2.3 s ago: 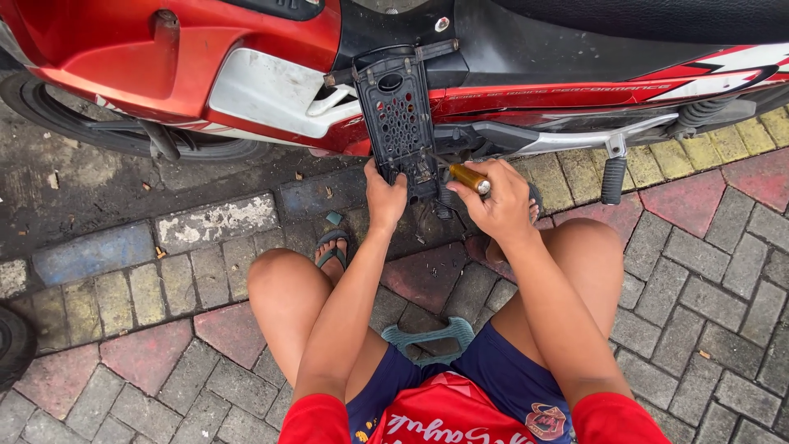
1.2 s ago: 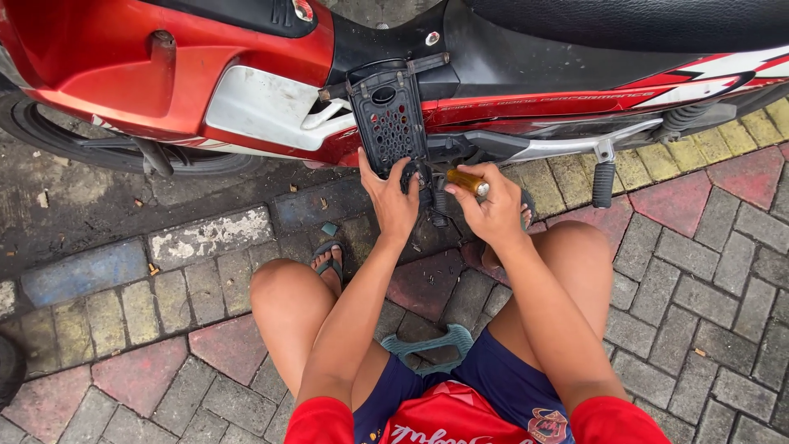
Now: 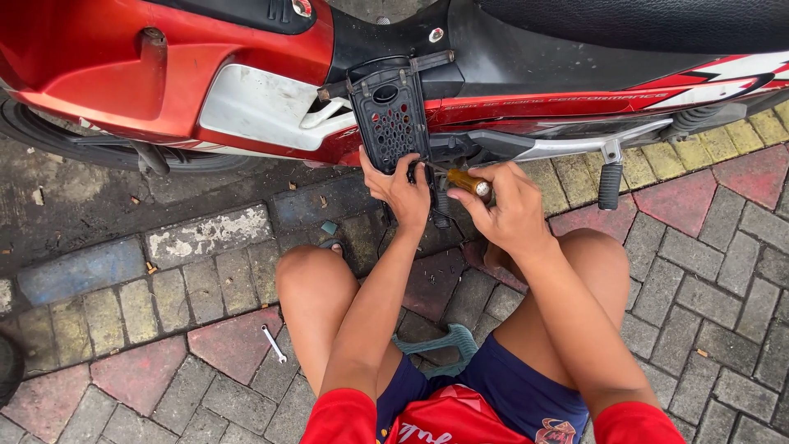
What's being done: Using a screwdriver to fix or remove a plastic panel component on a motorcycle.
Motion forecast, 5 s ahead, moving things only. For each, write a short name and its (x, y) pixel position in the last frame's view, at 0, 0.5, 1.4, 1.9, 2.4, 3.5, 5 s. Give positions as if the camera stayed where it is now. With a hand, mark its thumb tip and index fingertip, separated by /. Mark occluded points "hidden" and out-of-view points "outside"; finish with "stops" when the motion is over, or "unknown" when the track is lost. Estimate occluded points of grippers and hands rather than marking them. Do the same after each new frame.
screwdriver with amber handle: (460, 179) (454, 173) (461, 181) (453, 190) stops
left hand: (417, 163)/(414, 158) (418, 162)/(415, 157) (398, 179)/(407, 157) (389, 182)/(392, 156) (389, 183)/(389, 160) (392, 184)/(386, 163) (419, 187)/(416, 169)
right hand: (457, 188)/(474, 173) (460, 188)/(475, 180) (468, 186)/(476, 181) (468, 180)/(472, 177) (462, 193)/(464, 187) (474, 179)/(472, 174) (463, 180)/(469, 185)

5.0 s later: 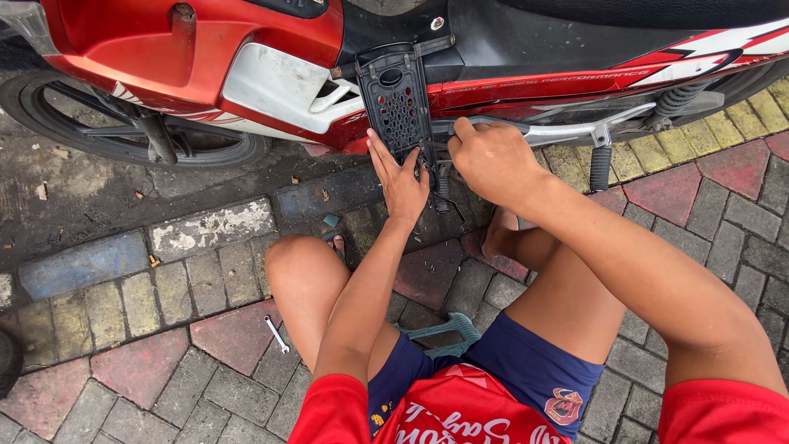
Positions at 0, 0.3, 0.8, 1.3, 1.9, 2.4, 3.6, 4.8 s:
screwdriver with amber handle: (451, 160) (450, 162) (451, 162) (454, 165) (473, 158) (472, 158) (449, 165) (450, 165)
right hand: (463, 149)/(469, 154) (463, 146)/(469, 152) (469, 157)/(469, 155) (464, 163)/(472, 154) (483, 167)/(493, 153) (480, 171)/(489, 157) (454, 183)/(459, 181) (466, 180)/(467, 179)

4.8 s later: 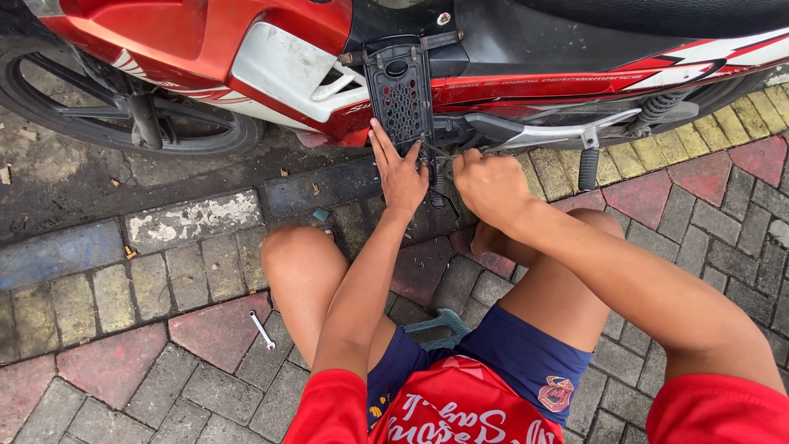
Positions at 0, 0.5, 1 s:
screwdriver with amber handle: (454, 157) (480, 165) (486, 153)
right hand: (469, 172)/(470, 171) (493, 182)/(501, 170) (493, 167)/(498, 152)

